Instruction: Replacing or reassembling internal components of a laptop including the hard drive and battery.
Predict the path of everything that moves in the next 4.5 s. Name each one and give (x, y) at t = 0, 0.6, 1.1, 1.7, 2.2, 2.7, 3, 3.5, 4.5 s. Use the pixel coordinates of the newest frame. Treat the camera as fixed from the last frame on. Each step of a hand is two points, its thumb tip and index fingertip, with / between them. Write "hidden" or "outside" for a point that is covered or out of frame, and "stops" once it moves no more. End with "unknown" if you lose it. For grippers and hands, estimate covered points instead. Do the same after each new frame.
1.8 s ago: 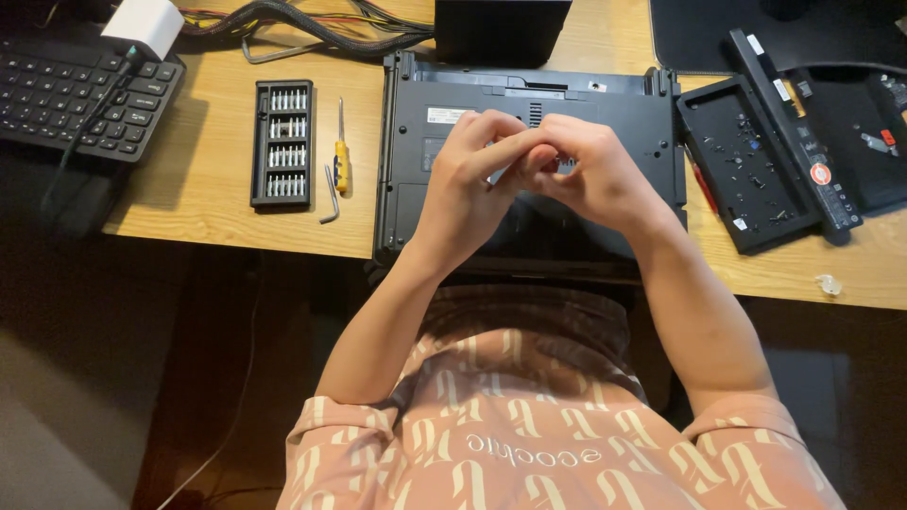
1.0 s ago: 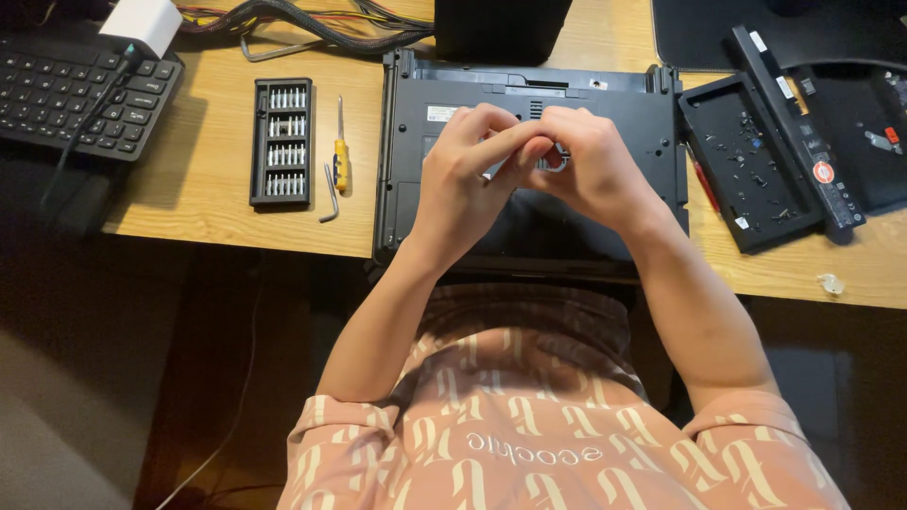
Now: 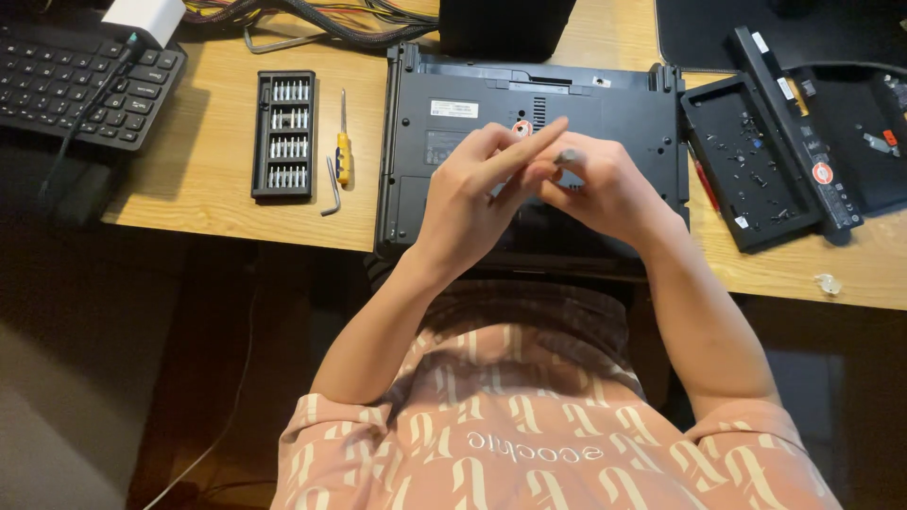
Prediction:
silver precision screwdriver: (567, 159) (548, 207) (542, 209) hidden hidden hidden hidden hidden hidden
left hand: (549, 167)/(553, 130) (492, 250)/(492, 226) (495, 250)/(497, 227) (553, 220)/(555, 196) (548, 223)/(552, 202) (550, 234)/(554, 212) (542, 229)/(547, 206) (539, 232)/(545, 207) (547, 241)/(556, 217)
right hand: (534, 184)/(535, 167) (533, 216)/(530, 218) (527, 216)/(529, 218) (518, 246)/(538, 236) (531, 247)/(525, 228) (520, 237)/(554, 225) (525, 237)/(552, 220) (526, 246)/(536, 232) (529, 246)/(555, 231)

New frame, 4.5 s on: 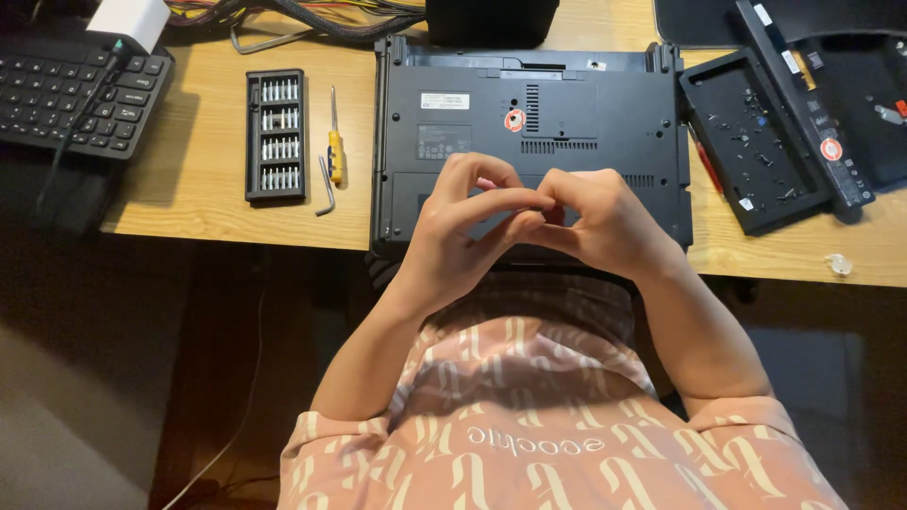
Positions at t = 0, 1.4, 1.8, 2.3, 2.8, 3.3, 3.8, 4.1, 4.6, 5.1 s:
silver precision screwdriver: hidden hidden hidden (562, 157) (544, 147) (540, 145) (521, 163) (517, 170) (512, 172) (522, 158)
left hand: (536, 223)/(543, 198) (538, 228)/(547, 203) (535, 227)/(545, 201) (496, 218)/(497, 201) stops
right hand: (519, 230)/(545, 213) (525, 241)/(536, 223) (520, 237)/(544, 214) (554, 162)/(553, 150) (537, 154)/(537, 144) (530, 150)/(533, 139) (524, 174)/(515, 153) (527, 167)/(533, 164) (516, 179)/(532, 160) (520, 175)/(526, 152)

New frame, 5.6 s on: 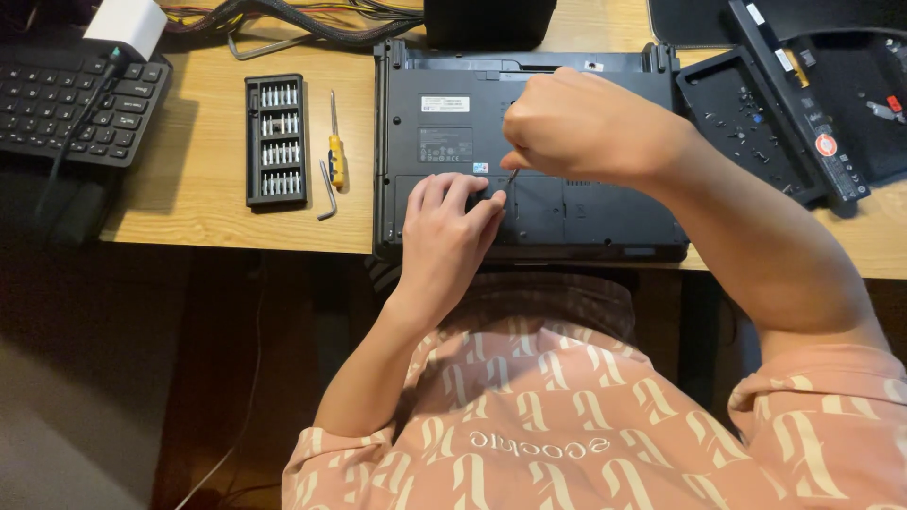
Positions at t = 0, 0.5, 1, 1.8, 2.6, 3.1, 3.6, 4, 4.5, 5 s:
silver precision screwdriver: (514, 171) (582, 88) (618, 133) (613, 132) (574, 81) (546, 75) (566, 86) (595, 78) (597, 50) (568, 49)
left hand: (496, 211)/(498, 197) (508, 219)/(505, 170) (549, 180)/(544, 131) (553, 177)/(555, 130) (551, 179)/(550, 134) (551, 179)/(550, 133) (548, 177)/(547, 132) stops
right hand: (506, 173)/(559, 151) (592, 98)/(570, 78) (634, 141)/(617, 123) (620, 138)/(613, 121) (581, 90)/(588, 61) (550, 80)/(565, 56) (565, 94)/(585, 72) (591, 85)/(611, 63) (595, 56)/(614, 36) (567, 53)/(585, 32)

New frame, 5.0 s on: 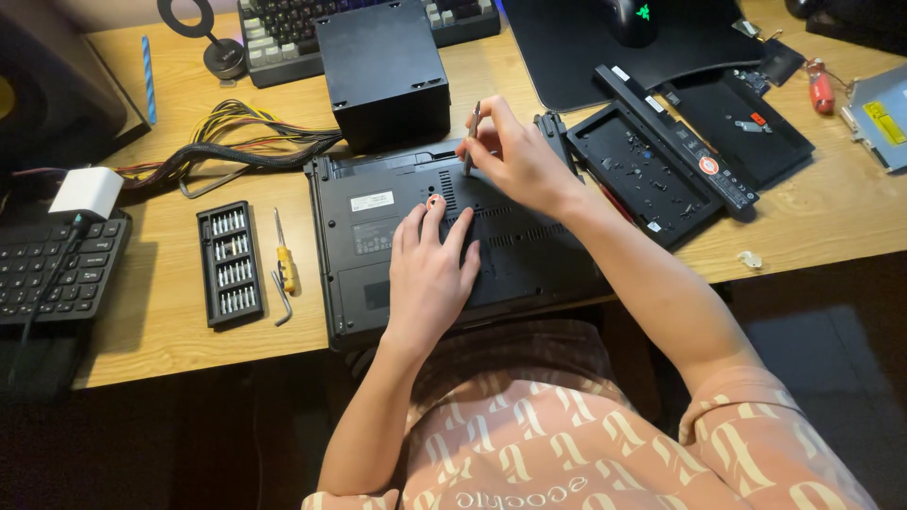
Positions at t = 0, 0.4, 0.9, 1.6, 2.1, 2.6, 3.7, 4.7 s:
silver precision screwdriver: (472, 139) (460, 150) (474, 175) (620, 169) (627, 230) (638, 234) stops
long black laptop battery: (675, 137) (675, 137) (675, 137) (675, 137) (675, 137) (675, 137) (669, 123) (670, 99)
left hand: (473, 246)/(465, 210) (473, 249)/(463, 213) (477, 251)/(457, 220) (458, 272)/(443, 237) (450, 315)/(445, 276) (381, 290)/(353, 256) (409, 299)/(400, 269) (505, 307)/(509, 273)
right hand: (469, 144)/(478, 126) (457, 156)/(465, 137) (472, 178)/(480, 160) (617, 178)/(622, 162) (621, 236)/(630, 225) (589, 272)/(596, 232) (679, 138)/(696, 119) (679, 134)/(692, 108)

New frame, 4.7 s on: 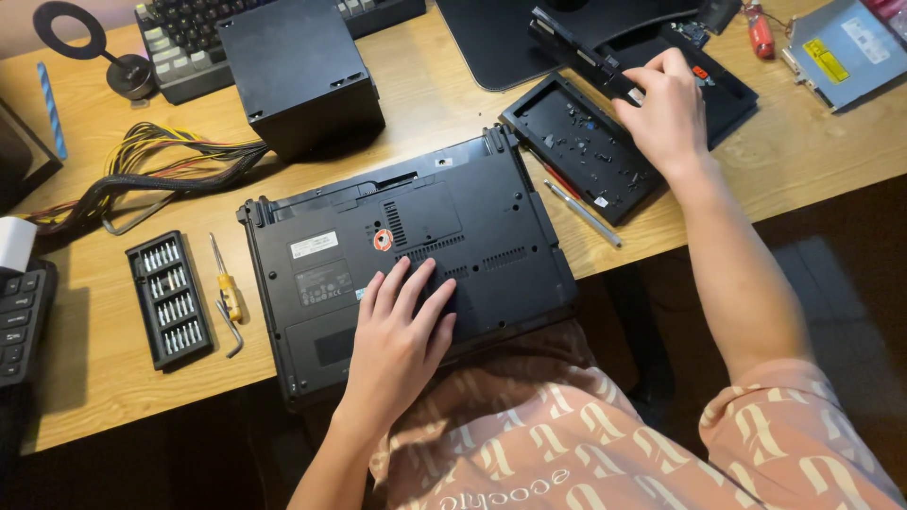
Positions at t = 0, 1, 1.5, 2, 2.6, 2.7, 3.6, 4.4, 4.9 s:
long black laptop battery: (602, 68) (421, 250) (410, 266) (397, 257) (360, 170) (355, 167) (336, 164) (368, 155) (356, 167)
left hand: (449, 317)/(448, 281) (436, 316)/(432, 286) (361, 294)/(363, 268) (336, 288)/(324, 250) (246, 179)/(258, 162) (248, 181)/(261, 162) (280, 185)/(282, 164) (274, 180)/(279, 163) (259, 165)/(281, 176)
right hand: (616, 104)/(627, 75) (455, 270)/(438, 230) (457, 277)/(435, 226) (494, 250)/(484, 207) (439, 168)/(429, 136) (431, 165)/(418, 131) (422, 144)/(406, 126) (443, 123)/(440, 121) (444, 122)/(446, 119)

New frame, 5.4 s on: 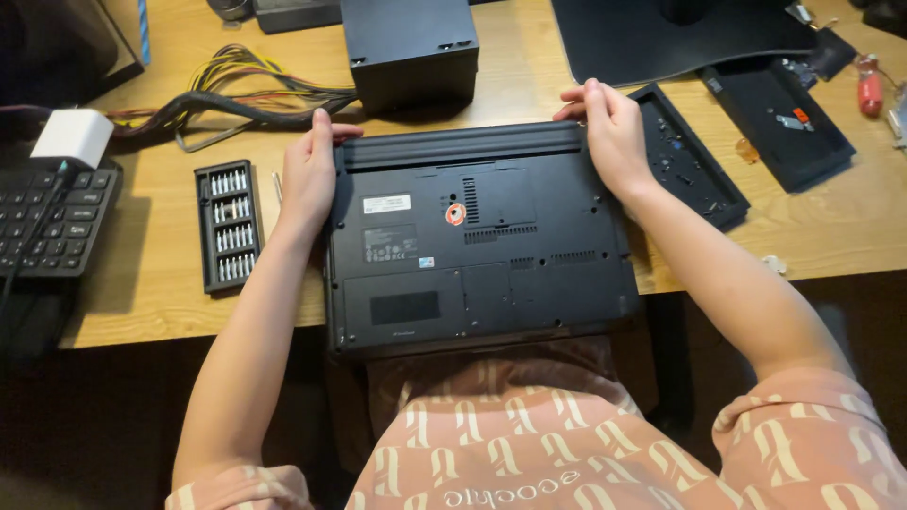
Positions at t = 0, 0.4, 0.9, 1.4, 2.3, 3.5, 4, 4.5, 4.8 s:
left hand: (323, 114)/(361, 132) (310, 107)/(357, 135) (312, 109)/(356, 137) (362, 129)/(370, 142) (436, 211)/(443, 173) (423, 202)/(419, 163) (453, 223)/(436, 173) (529, 355)/(533, 265) (526, 355)/(543, 269)
right hand: (594, 79)/(565, 98) (613, 69)/(569, 87) (601, 69)/(569, 88) (569, 93)/(557, 98) (522, 205)/(500, 176) (536, 177)/(521, 148) (547, 161)/(548, 128) (667, 280)/(651, 290) (626, 339)/(620, 371)

